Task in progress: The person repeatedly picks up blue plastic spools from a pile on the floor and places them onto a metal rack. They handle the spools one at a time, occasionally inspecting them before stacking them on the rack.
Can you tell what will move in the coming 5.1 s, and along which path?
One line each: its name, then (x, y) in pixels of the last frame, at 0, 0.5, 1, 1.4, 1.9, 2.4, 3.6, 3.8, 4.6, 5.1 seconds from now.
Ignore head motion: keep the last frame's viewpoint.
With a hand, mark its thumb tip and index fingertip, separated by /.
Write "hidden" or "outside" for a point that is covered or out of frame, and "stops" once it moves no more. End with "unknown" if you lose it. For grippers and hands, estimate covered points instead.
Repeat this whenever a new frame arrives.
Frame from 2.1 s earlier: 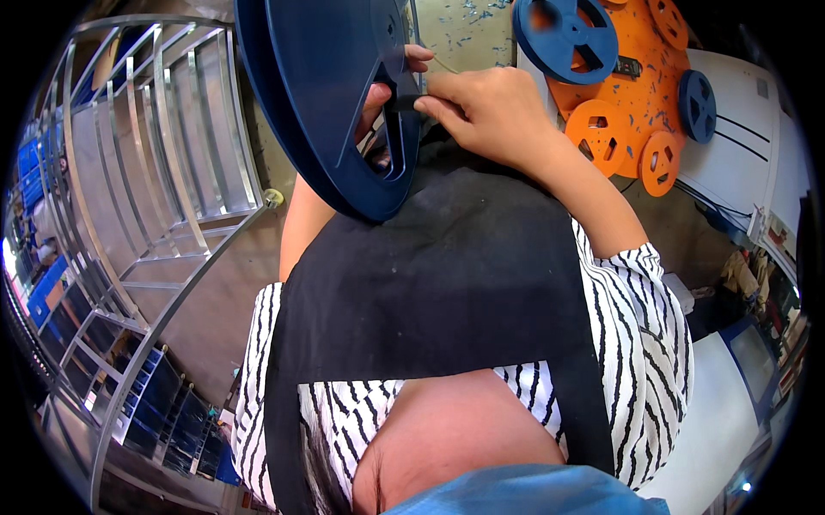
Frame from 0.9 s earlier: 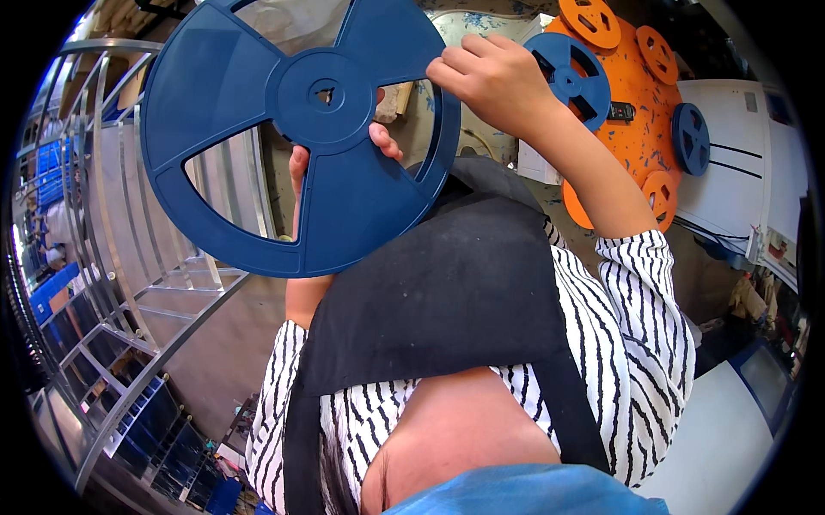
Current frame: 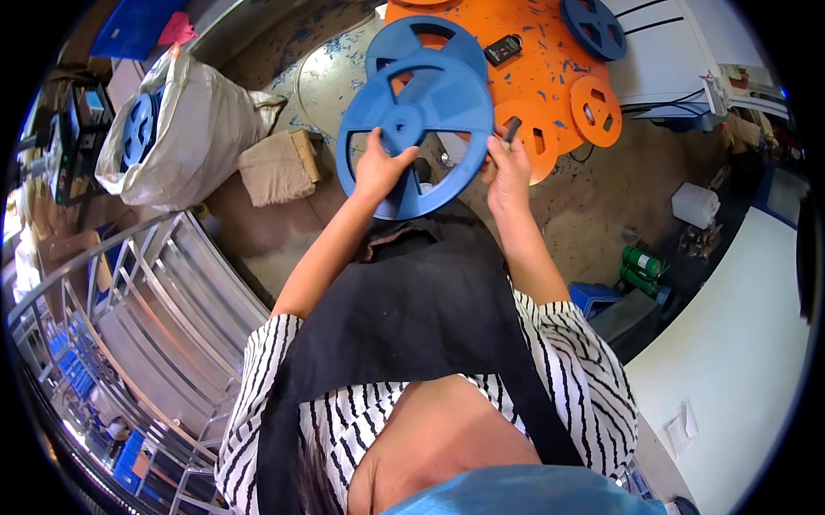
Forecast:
blue plastic spool: (412, 131) (538, 137) stops
blue plastic spool: (424, 44) (424, 44) (436, 63) (451, 60) (344, 155) (324, 212) (278, 204) (286, 209) (232, 188) (263, 199)
small trimming knife: (508, 131) (566, 203) (557, 216) (522, 203) (393, 164) (384, 218) (372, 148) (370, 136) (444, 106) (286, 221)
left hand: (416, 152)/(373, 130) (437, 88)/(438, 59) (404, 69)/(444, 50) (419, 87)/(414, 32) (374, 161)/(368, 136) (364, 208)/(356, 178) (260, 246)/(304, 178) (260, 256)/(301, 183) (290, 204)/(283, 143) (297, 190)/(270, 147)
right hand: (491, 137)/(496, 124) (563, 190)/(569, 190) (564, 207)/(561, 208) (510, 129)/(505, 129) (404, 164)/(409, 157) (397, 218)/(404, 208) (411, 152)/(404, 144) (371, 144)/(361, 137) (445, 103)/(439, 108) (293, 221)/(314, 204)

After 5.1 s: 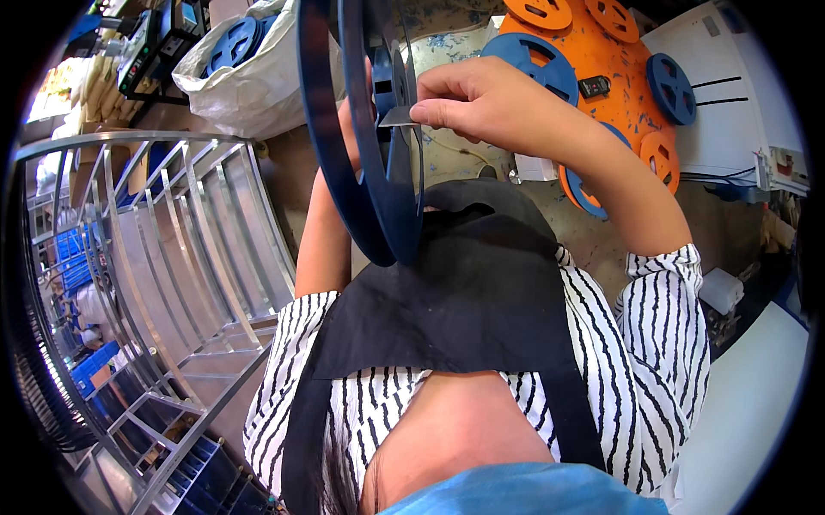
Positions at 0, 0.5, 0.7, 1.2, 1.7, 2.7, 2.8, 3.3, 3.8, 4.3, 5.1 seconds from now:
blue plastic spool: (365, 109) (378, 119) (377, 99) (563, 145) (589, 201) (604, 175) stops
blue plastic spool: (532, 64) (532, 64) (532, 64) (532, 64) (532, 64) (544, 86) (529, 95) (441, 134) (409, 122) (409, 109) (443, 127)
small trimming knife: (404, 117) (437, 176) (561, 82) (643, 193) (605, 261) hidden hidden (481, 200) hidden hidden (496, 102)
left hand: (407, 111)/(391, 66) (429, 135)/(409, 75) (437, 126)/(416, 56) (533, 153)/(561, 112) (495, 81)/(532, 71) (530, 97)/(514, 52) (520, 104)/(502, 57) (470, 145)/(465, 128) (448, 146)/(436, 112) (358, 139)/(432, 102) (371, 167)/(461, 124)
right hand: (417, 115)/(434, 117) (460, 167)/(475, 171) (542, 75)/(541, 81) (636, 177)/(635, 173) (611, 248)/(609, 248) (542, 110)/(545, 114) (535, 114)/(539, 120) (494, 203)/(507, 203) (483, 187)/(496, 189) (537, 128)/(526, 129) (493, 114)/(483, 106)

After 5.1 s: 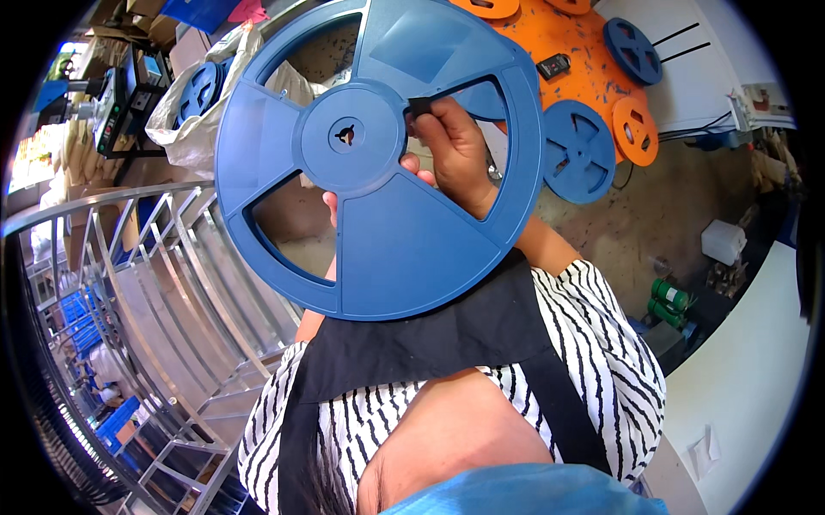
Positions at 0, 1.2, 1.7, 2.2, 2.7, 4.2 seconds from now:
blue plastic spool: (367, 145) (329, 156) (387, 95) (580, 142) (570, 177) (564, 159)
blue plastic spool: (493, 73) (493, 73) (493, 73) (493, 73) (488, 82) (358, 176)
small trimming knife: (423, 107) (372, 189) (546, 116) (615, 215) (604, 225) (427, 210)
left hand: (308, 197)/(387, 138) (373, 154)/(349, 113) (404, 121)/(355, 70) (522, 127)/(534, 91) (460, 72)/(497, 69) (402, 186)/(391, 152)
right hand: (422, 119)/(411, 114) (388, 172)/(424, 176) (523, 119)/(513, 117) (618, 192)/(618, 189) (599, 213)/(600, 219) (440, 213)/(452, 206)

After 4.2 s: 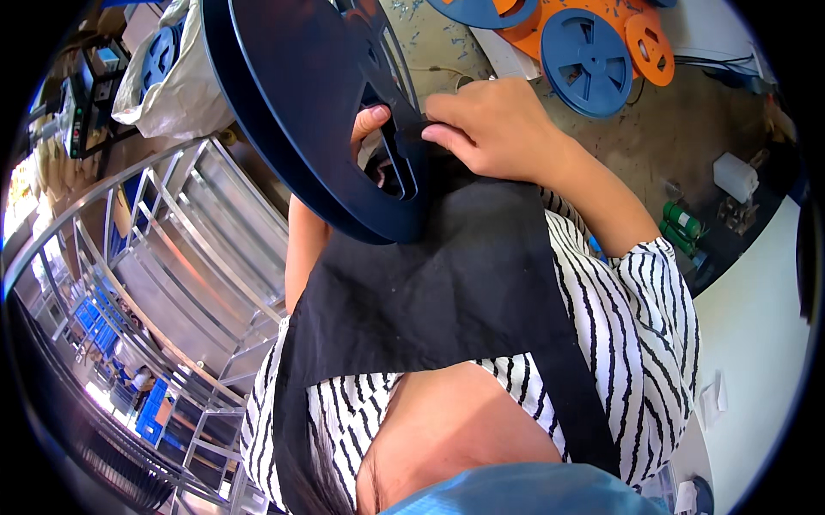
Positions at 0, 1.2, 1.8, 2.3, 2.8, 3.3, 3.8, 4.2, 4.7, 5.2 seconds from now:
blue plastic spool: (325, 103) (273, 94) (306, 94) hidden hidden hidden outside outside (607, 53) (599, 63)
small trimming knife: (418, 130) hidden (384, 28) (359, 5) (274, 113) (440, 0) (565, 35) (610, 71) (627, 145) (599, 161)
left hand: (383, 105)/(366, 67) (246, 158)/(299, 70) (268, 168)/(346, 72) unknown
right hand: (434, 132)/(449, 122) (444, 34)/(436, 33) (386, 45)/(372, 38) (373, 4)/(386, 33) (262, 102)/(324, 106) outside/(393, 1) (546, 7)/(534, 4) (607, 44)/(592, 39) (639, 131)/(631, 126) (614, 145)/(611, 145)

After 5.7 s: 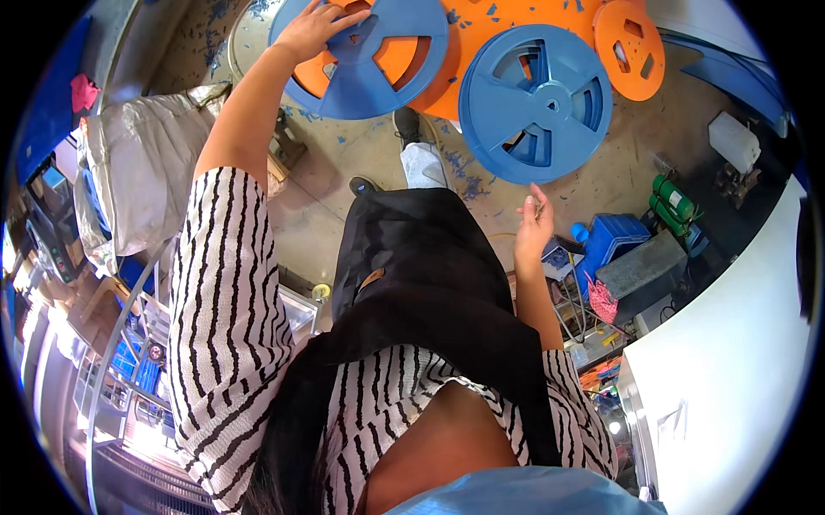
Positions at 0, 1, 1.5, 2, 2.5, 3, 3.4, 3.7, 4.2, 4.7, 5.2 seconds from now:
blue plastic spool: (358, 39) (354, 273) (304, 280) (296, 266) (195, 283) (204, 275) (229, 275) (235, 274) (186, 340) (206, 327) (205, 304)
small trimming knife: (538, 210) (377, 214) (348, 250) (333, 238) (401, 213) (329, 195) (265, 180) (262, 194) (413, 169) (227, 290) (254, 234)
left hand: (331, 44)/(368, 10) (305, 338)/(242, 283) (275, 334)/(225, 292) (268, 331)/(219, 288) (214, 355)/(204, 309) (204, 385)/(208, 366) (221, 395)/(226, 376) (228, 400)/(230, 384) (231, 380)/(199, 332) (242, 357)/(202, 317) (254, 294)/(216, 264)
right hand: (530, 197)/(533, 186) (343, 298)/(341, 284) (313, 317)/(315, 308) (289, 319)/(296, 312) (327, 289)/(332, 291) (293, 291)/(291, 287) (222, 352)/(218, 342) (232, 343)/(230, 340) (304, 318)/(302, 310) (219, 432)/(242, 425) (217, 405)/(250, 397)

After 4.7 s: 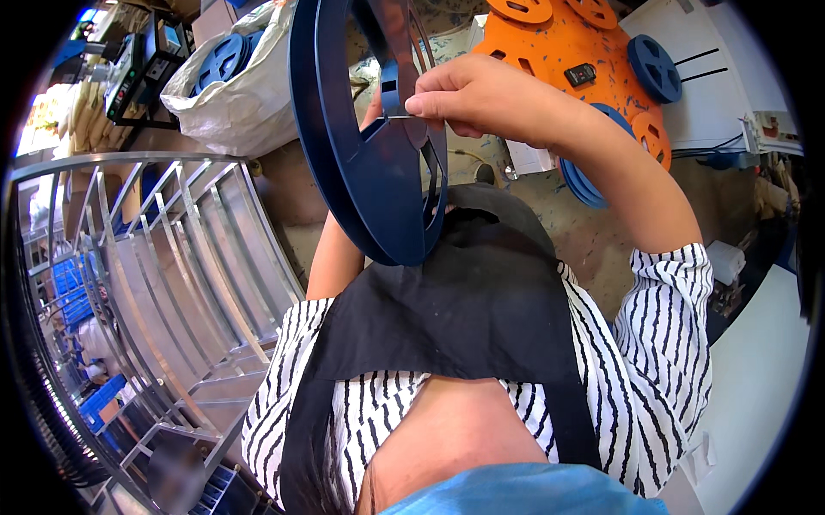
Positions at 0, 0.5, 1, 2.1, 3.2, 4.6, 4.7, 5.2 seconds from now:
blue plastic spool: (590, 174) (590, 174) (590, 174) hidden hidden (622, 36) (614, 27) hidden
blue plastic spool: (374, 116) (382, 107) (468, 95) (589, 157) (587, 141) (584, 73) (576, 68) (487, 79)
small trimming knife: (405, 117) (466, 95) (527, 94) (527, 36) (527, 36) (527, 36) (527, 36) hidden
left hand: (432, 128)/(423, 83) (428, 133)/(415, 95) (465, 121)/(444, 78) (578, 166)/(604, 149) (573, 149)/(592, 120) (585, 84)/(580, 82) (576, 81)/(573, 80) (450, 92)/(445, 86)
right hand: (407, 109)/(441, 128) (480, 72)/(486, 106) (546, 75)/(541, 71) (594, 211)/(582, 208) (597, 199)/(588, 189) (598, 70)/(608, 69) (593, 64)/(601, 59) (548, 74)/(532, 68)

